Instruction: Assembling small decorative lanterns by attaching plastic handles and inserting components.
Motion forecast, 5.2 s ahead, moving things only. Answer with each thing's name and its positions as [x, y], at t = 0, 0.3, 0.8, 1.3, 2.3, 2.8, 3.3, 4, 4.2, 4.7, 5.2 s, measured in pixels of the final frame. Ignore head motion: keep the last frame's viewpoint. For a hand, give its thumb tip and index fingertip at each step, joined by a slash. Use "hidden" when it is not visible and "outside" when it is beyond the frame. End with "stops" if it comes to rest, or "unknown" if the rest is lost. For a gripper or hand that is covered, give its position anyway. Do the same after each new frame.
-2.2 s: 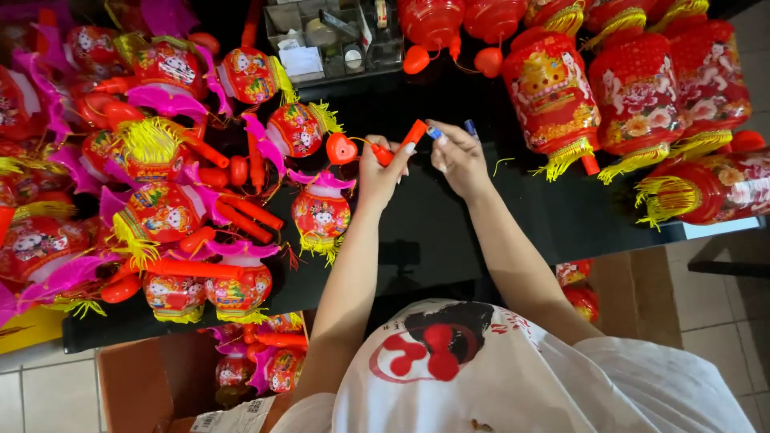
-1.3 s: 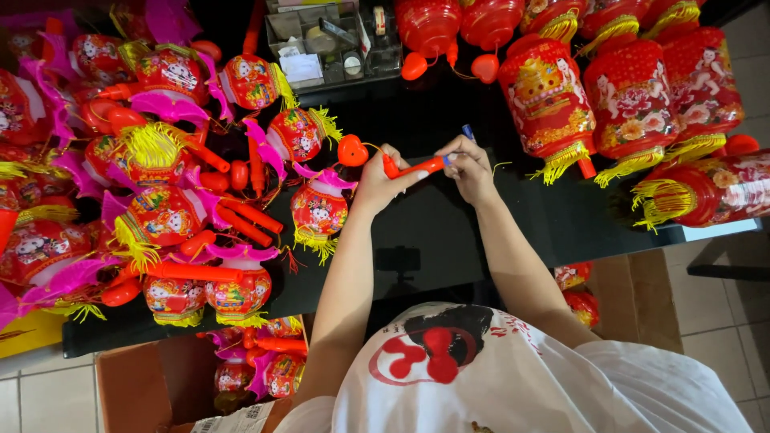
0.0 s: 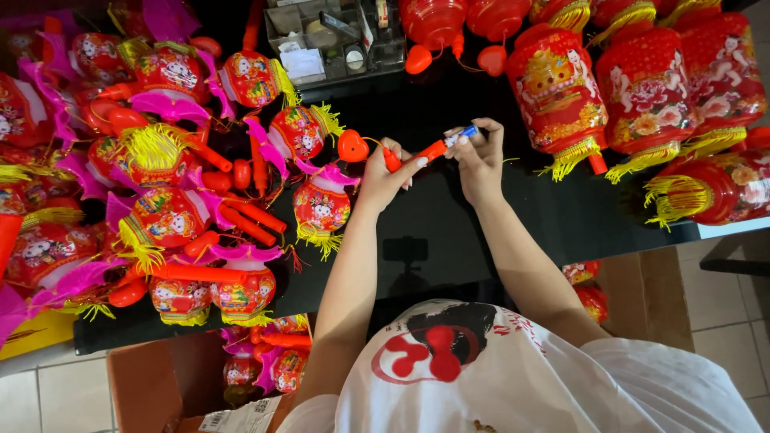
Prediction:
red handle cap with heart pendant: [390, 159] [391, 160] [391, 148] [398, 142] [399, 137] [396, 142] stops
left hand: [423, 159]/[399, 158] [422, 160]/[400, 158] [394, 148]/[400, 150] [412, 143]/[402, 134] [409, 142]/[401, 128] [407, 145]/[399, 135] [408, 148]/[403, 132] [406, 150]/[403, 131] [405, 150]/[400, 137] [405, 148]/[403, 132] [400, 147]/[398, 136]
right hand: [462, 138]/[477, 123] [448, 145]/[462, 129] [435, 150]/[445, 123] [414, 170]/[418, 149] [414, 163]/[414, 147] [411, 168]/[417, 155] [420, 163]/[416, 151] [426, 165]/[417, 153] [416, 174]/[420, 156] [426, 166]/[417, 165] [429, 160]/[418, 153]

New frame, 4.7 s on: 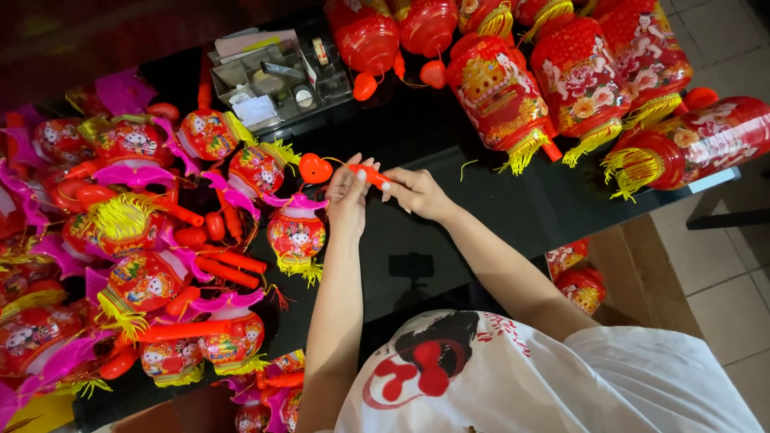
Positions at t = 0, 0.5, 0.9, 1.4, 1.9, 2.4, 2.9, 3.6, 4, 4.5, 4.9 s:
right hand: [386, 185]/[378, 186] [387, 179]/[376, 174] [381, 180]/[377, 170] [380, 190]/[379, 165] [383, 182]/[376, 170] [382, 190]/[384, 176] [379, 187]/[381, 177] [384, 191]/[383, 158] [382, 190]/[381, 159] [380, 191]/[381, 172] [382, 192]/[383, 170]

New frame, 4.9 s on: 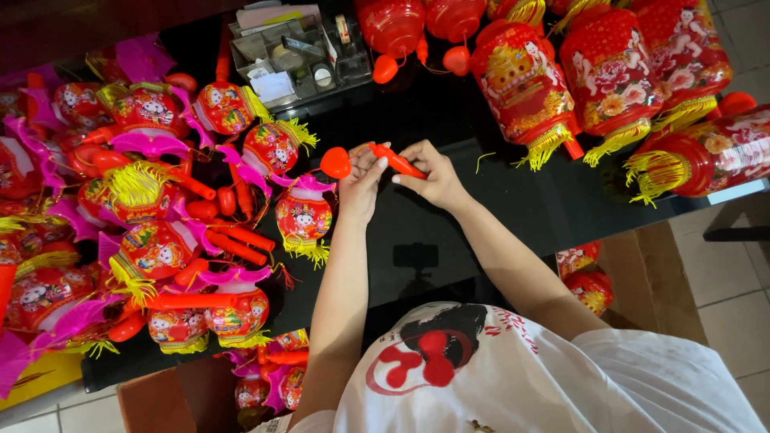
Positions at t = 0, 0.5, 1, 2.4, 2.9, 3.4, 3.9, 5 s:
red plastic handle tube: [407, 167] [407, 168] [412, 162] [428, 153] [424, 158] stops
red handle cap with heart pendant: [380, 150] [382, 152] [393, 147] [414, 127] [407, 128] stops
small red lantern with pink top and yellow tassel: [303, 215] [303, 215] [303, 215] [380, 175] [374, 166] stops
left hand: [386, 161]/[373, 148] [388, 163]/[374, 149] [423, 217]/[410, 188] [363, 179]/[373, 165] [356, 174]/[365, 154] stops
right hand: [397, 178]/[400, 155] [398, 177]/[399, 160] [405, 175]/[408, 155] [429, 140]/[420, 156] [419, 144]/[407, 152] stops

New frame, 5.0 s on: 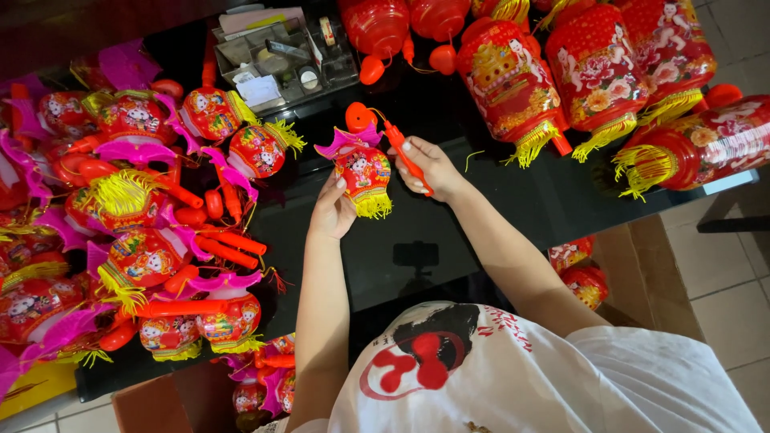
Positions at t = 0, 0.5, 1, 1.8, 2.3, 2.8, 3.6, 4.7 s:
red plastic handle tube: [411, 165] [411, 164] [412, 164] [411, 164] [429, 212] [433, 227] [423, 191] [422, 174]
red handle cap with heart pendant: [393, 133] [394, 134] [396, 134] [395, 130] [402, 212] [453, 261] [410, 155] [413, 145]
small red lantern with pink top and yellow tassel: [362, 170] [363, 170] [363, 169] [363, 169] [387, 230] [401, 236] [377, 200] [306, 227]
left hand: [345, 180]/[351, 158] [345, 180]/[351, 158] [345, 180]/[351, 158] [344, 177]/[352, 158] [397, 256]/[371, 203] [400, 269]/[400, 251] [358, 200]/[367, 199] [431, 204]/[413, 189]
right hand: [404, 143]/[396, 156] [404, 144]/[395, 155] [405, 141]/[396, 154] [405, 151]/[396, 145] [429, 224]/[421, 206] [440, 247]/[428, 247] [419, 170]/[404, 172] [426, 162]/[409, 153]

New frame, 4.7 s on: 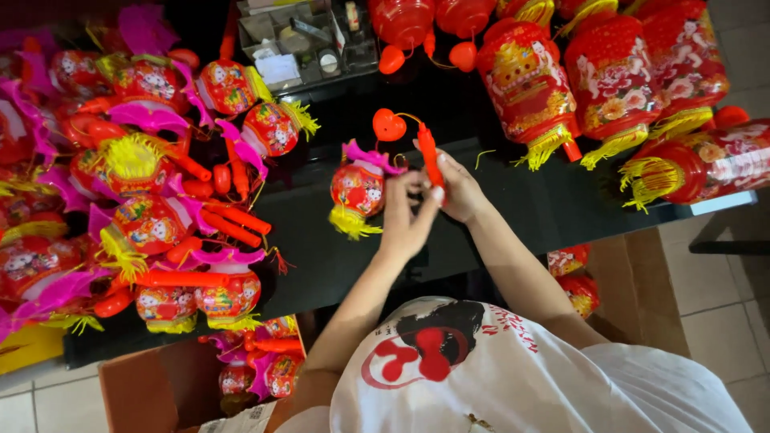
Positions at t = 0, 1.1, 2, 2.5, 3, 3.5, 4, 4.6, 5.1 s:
red plastic handle tube: [432, 165] [426, 155] [416, 162] [417, 160] [414, 161] [414, 164] [413, 165] [414, 165] [401, 181]
red handle cap with heart pendant: [425, 136] [382, 151] [374, 151] [374, 151] [370, 151] [371, 152] [372, 151] [369, 151] [366, 150]
left hand: [440, 194]/[422, 178] [389, 153]/[393, 138] [380, 151]/[387, 139] [377, 151]/[384, 139] [374, 150]/[381, 139] [376, 151]/[383, 140] [377, 151]/[384, 139] [374, 150]/[381, 142] [355, 144]/[370, 141]
right hand: [437, 154]/[420, 144] [434, 158]/[434, 146] [427, 164]/[426, 154] [426, 166]/[426, 153] [425, 170]/[425, 152] [422, 176]/[423, 158] [419, 171]/[415, 157] [422, 172]/[420, 161] [403, 194]/[406, 182]

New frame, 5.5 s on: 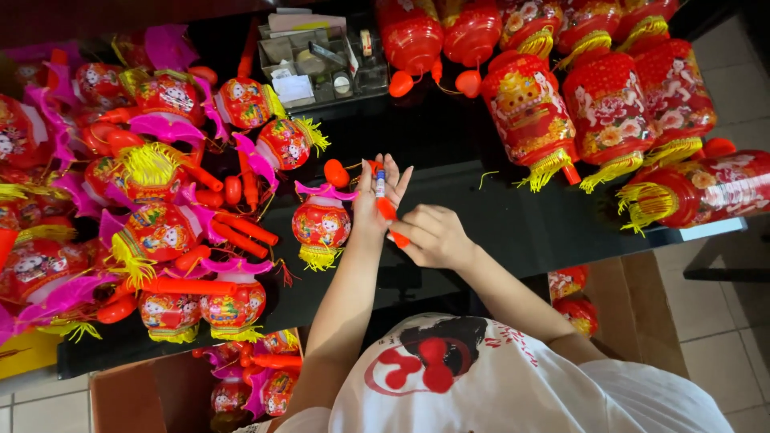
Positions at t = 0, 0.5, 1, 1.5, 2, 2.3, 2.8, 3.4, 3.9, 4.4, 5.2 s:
red plastic handle tube: [392, 221] [403, 154] [395, 171] [396, 169] [397, 167] [407, 160] [424, 164] [413, 166] [436, 157] [421, 196] [420, 194]
red handle cap with heart pendant: [374, 167] [387, 166] stops
blue and white battery: hidden hidden hidden hidden hidden hidden [397, 185] hidden hidden [438, 159] [438, 159]
blue and white battery: [380, 183] [388, 188] [385, 189] [394, 204] [393, 197] [392, 191] [390, 180] [413, 177] [424, 160] stops
left hand: [364, 162]/[379, 157] [379, 158]/[397, 160] [380, 155]/[396, 156] [402, 167]/[407, 179] [397, 159]/[404, 177] [392, 156]/[405, 171] [383, 159]/[397, 160] [374, 157]/[391, 156] [392, 165]/[397, 154] [387, 166]/[391, 157] [392, 169]/[399, 158]
right hand: [395, 231]/[389, 227] [398, 140]/[409, 143] [387, 172]/[393, 164] [389, 160]/[397, 157] [390, 169]/[396, 159] [400, 165]/[402, 154] [411, 168]/[415, 156] [406, 182]/[414, 160] [428, 158]/[434, 138] [417, 202]/[413, 195] [416, 199]/[420, 192]

